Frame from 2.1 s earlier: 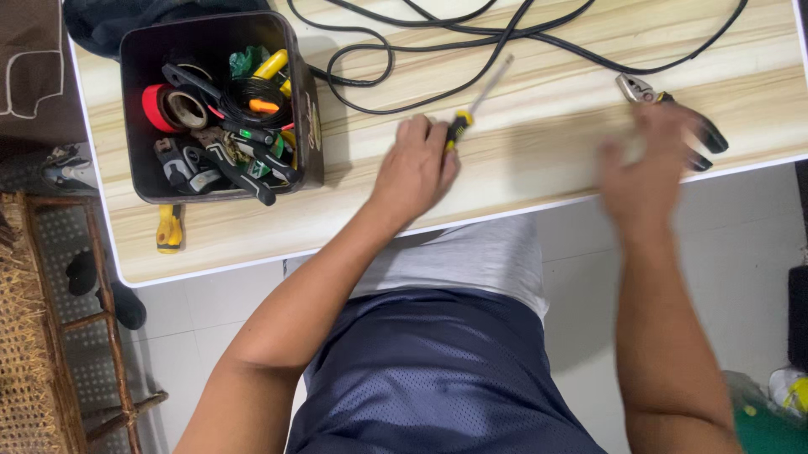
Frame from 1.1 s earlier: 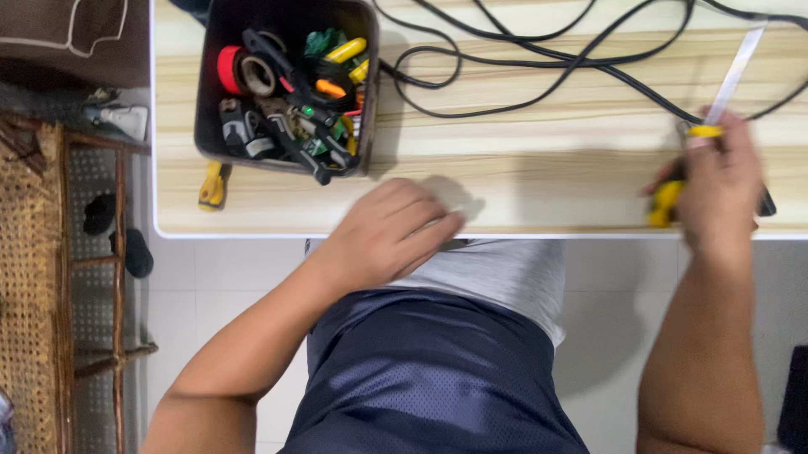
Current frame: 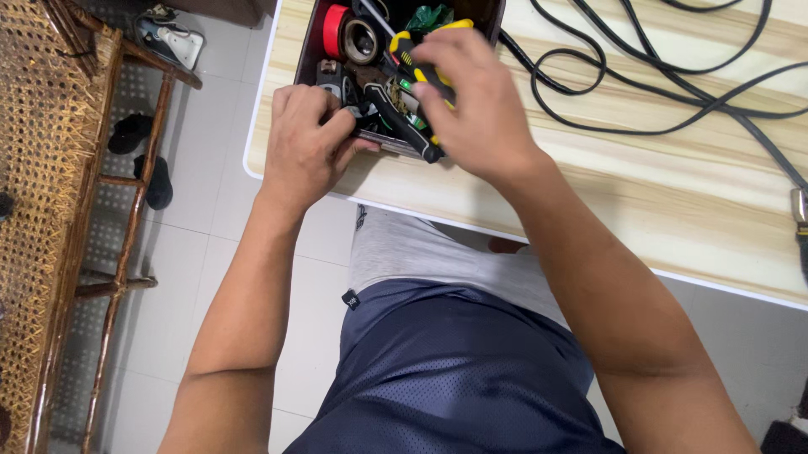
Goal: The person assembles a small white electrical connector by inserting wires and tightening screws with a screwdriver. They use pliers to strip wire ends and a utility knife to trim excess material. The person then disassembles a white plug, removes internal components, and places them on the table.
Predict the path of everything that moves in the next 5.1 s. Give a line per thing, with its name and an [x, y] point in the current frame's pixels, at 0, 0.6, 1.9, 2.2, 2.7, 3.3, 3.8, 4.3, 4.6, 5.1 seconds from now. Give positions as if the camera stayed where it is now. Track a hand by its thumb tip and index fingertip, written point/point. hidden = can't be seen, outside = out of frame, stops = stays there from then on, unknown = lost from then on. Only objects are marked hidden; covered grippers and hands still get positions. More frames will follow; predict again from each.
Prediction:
yellow and black screwdriver: [414, 63] [410, 90] [410, 90] [410, 90] [410, 90] [410, 90] [410, 90] [410, 90] [410, 90] [487, 68]
yellow-handled screwdriver: hidden [317, 151] [354, 109] stops
black power cord: [713, 103] [713, 103] [694, 111] [716, 126] [714, 162] [722, 165] [734, 178] [728, 164] [726, 194] [706, 179]
white plug body: hidden hidden [584, 10] [542, 83] [484, 183] [484, 196] [488, 191] [481, 193] [501, 200] [507, 192]
left hand: [378, 146]/[347, 128] [328, 157]/[303, 137] [444, 178]/[436, 152] [499, 216]/[515, 185] [474, 188]/[473, 165] [475, 181]/[470, 179] [481, 192]/[482, 181] [481, 197]/[483, 174] [504, 219]/[508, 182] [506, 211]/[510, 176]
right hand: [423, 89]/[423, 61] [520, 41]/[525, 23] [719, 99]/[711, 91] [608, 216]/[602, 203] [615, 207]/[616, 199] [614, 204]/[613, 202] [611, 207]/[617, 199] [608, 194]/[615, 182] [488, 121]/[493, 96] [508, 67]/[510, 56]

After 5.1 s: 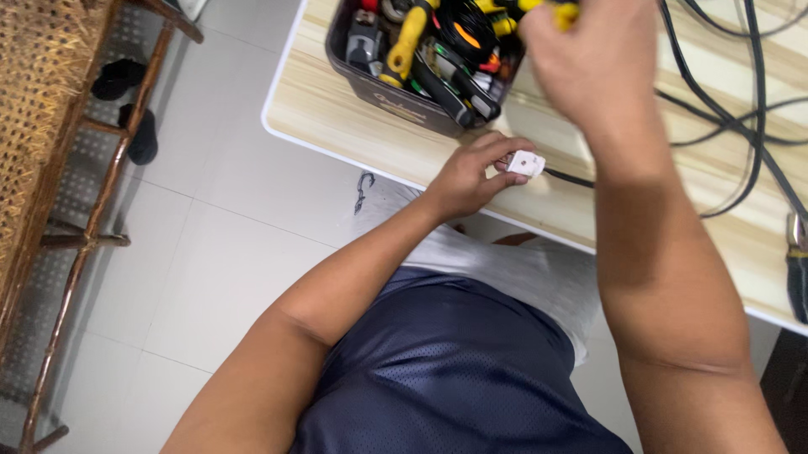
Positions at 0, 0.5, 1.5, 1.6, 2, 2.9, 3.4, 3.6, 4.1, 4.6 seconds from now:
yellow and black screwdriver: [545, 10] [682, 125] [632, 140] [626, 147] [620, 149] [619, 133] [615, 153] [617, 159] [641, 151] [629, 139]
black power cord: [757, 139] [797, 116] stops
left hand: [524, 183]/[532, 147] [517, 178]/[515, 147] [518, 181]/[515, 151] [518, 181]/[516, 151] [516, 181]/[514, 152] [516, 186]/[524, 159] stops
right hand: [554, 21]/[555, 10] [681, 147]/[698, 124] [580, 143]/[617, 107] [569, 136]/[621, 100] [577, 145]/[605, 117] [561, 117]/[581, 86] [613, 115]/[595, 130] [631, 113]/[611, 134] [634, 122]/[624, 114] [552, 150]/[583, 122]

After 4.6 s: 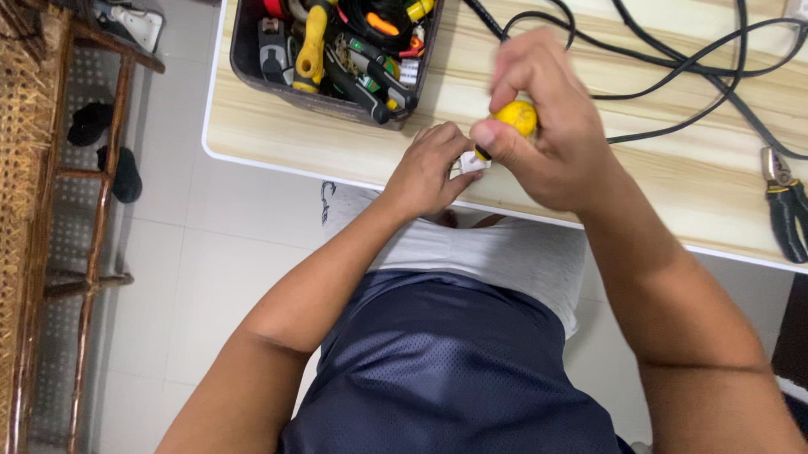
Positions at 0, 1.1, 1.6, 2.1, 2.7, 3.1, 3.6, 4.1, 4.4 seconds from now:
yellow and black screwdriver: [510, 124] [515, 115] [529, 111] [520, 107] [526, 109] [520, 113] [529, 112] [528, 106] [529, 105]
right hand: [474, 139]/[502, 108] [508, 119]/[552, 86] [502, 121]/[558, 66] [512, 114]/[538, 72] [512, 121]/[562, 80] [506, 125]/[547, 76] [512, 121]/[562, 74] [511, 114]/[548, 67] [521, 129]/[559, 73]

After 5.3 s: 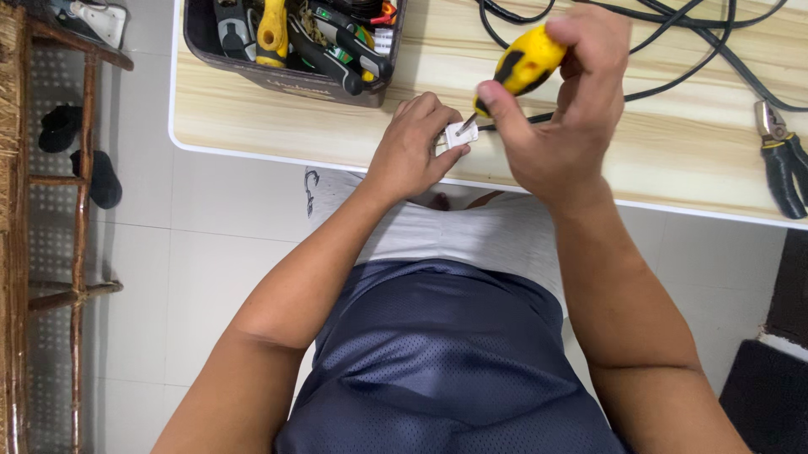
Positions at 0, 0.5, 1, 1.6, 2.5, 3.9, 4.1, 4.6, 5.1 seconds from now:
yellow and black screwdriver: [516, 71] [512, 73] [488, 72] [500, 71] [517, 69] [512, 73] [514, 71] [561, 70] [514, 137]
left hand: [464, 152]/[457, 122] [464, 148]/[457, 120] [464, 145]/[455, 116] [464, 148]/[458, 116] [464, 149]/[458, 119] [462, 148]/[458, 119] [462, 148]/[457, 118] [463, 144]/[456, 117] [468, 143]/[449, 91]
right hand: [498, 90]/[549, 23] [495, 84]/[538, 17] [475, 100]/[494, 45] [479, 83]/[515, 33] [491, 83]/[544, 24] [500, 87]/[538, 31] [489, 89]/[538, 27] [563, 81]/[584, 31] [468, 139]/[462, 101]

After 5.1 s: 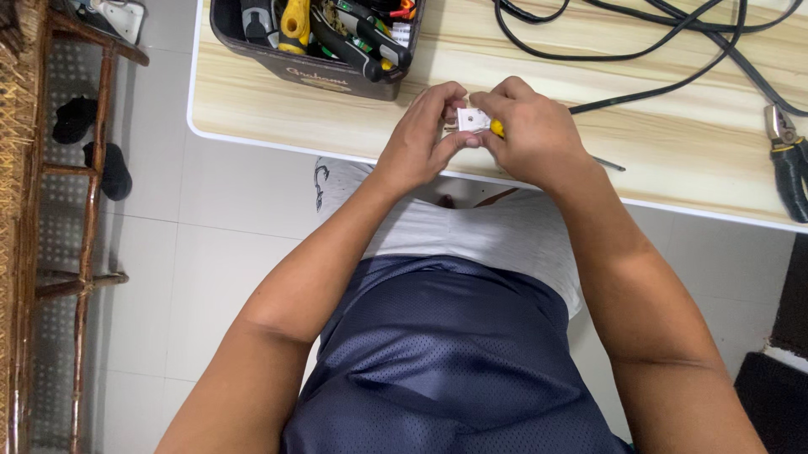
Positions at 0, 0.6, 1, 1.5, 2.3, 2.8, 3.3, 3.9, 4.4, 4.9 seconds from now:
yellow and black screwdriver: [524, 136] [521, 126] [542, 95] [535, 87] [526, 122] [529, 122] [530, 123] [528, 121] [530, 123] [545, 59]
black power cord: [735, 38] [734, 36] [733, 37] [733, 37] [732, 40] [731, 41] [729, 41] [731, 42] [733, 45] [716, 55]
left hand: [477, 141]/[460, 89] [476, 141]/[462, 83] [472, 139]/[463, 83] [468, 135]/[466, 91] [474, 137]/[467, 90] [474, 136]/[473, 100] [475, 135]/[472, 104] [476, 136]/[476, 101] [479, 138]/[474, 108] [476, 143]/[463, 109]
right hand: [478, 137]/[473, 100] [474, 139]/[478, 109] [499, 114]/[508, 77] [510, 109]/[518, 72] [488, 125]/[496, 111] [491, 124]/[499, 112] [493, 124]/[501, 112] [493, 125]/[502, 114] [496, 124]/[505, 113] [574, 14]/[564, 31]

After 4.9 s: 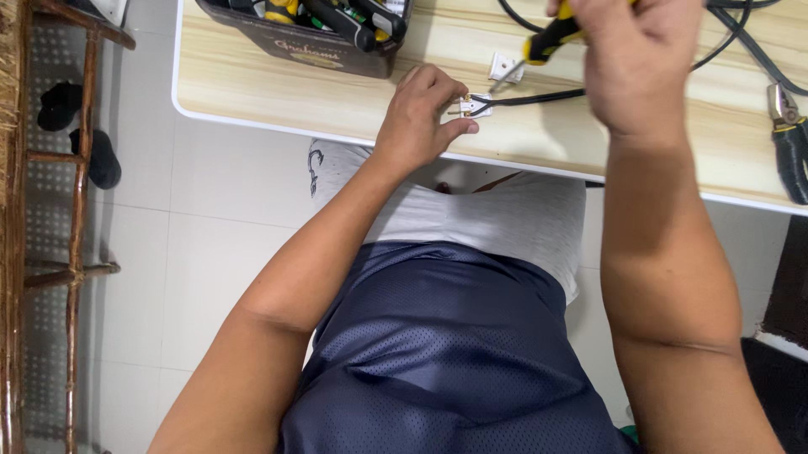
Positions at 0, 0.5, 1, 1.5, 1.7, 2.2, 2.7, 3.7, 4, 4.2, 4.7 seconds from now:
yellow and black screwdriver: [549, 38] [514, 46] [512, 50] [512, 49] [508, 49] [502, 44] [503, 71] [504, 104] [502, 107] [503, 109] [502, 100]
black power cord: [737, 28] [737, 28] [737, 28] [737, 28] [737, 28] [737, 28] [737, 28] [723, 30] [721, 26] [722, 27] [728, 28]
left hand: [476, 130]/[463, 95] [476, 128]/[462, 96] [476, 127]/[460, 97] [477, 126]/[462, 97] [476, 125]/[461, 95] [476, 124]/[461, 95] [474, 123]/[463, 94] [461, 105]/[455, 87] stops
right hand: outside/[570, 7] outside/[523, 20] outside/[523, 22] outside/[521, 18] [523, 5]/[520, 27] [510, 25]/[515, 27] unknown

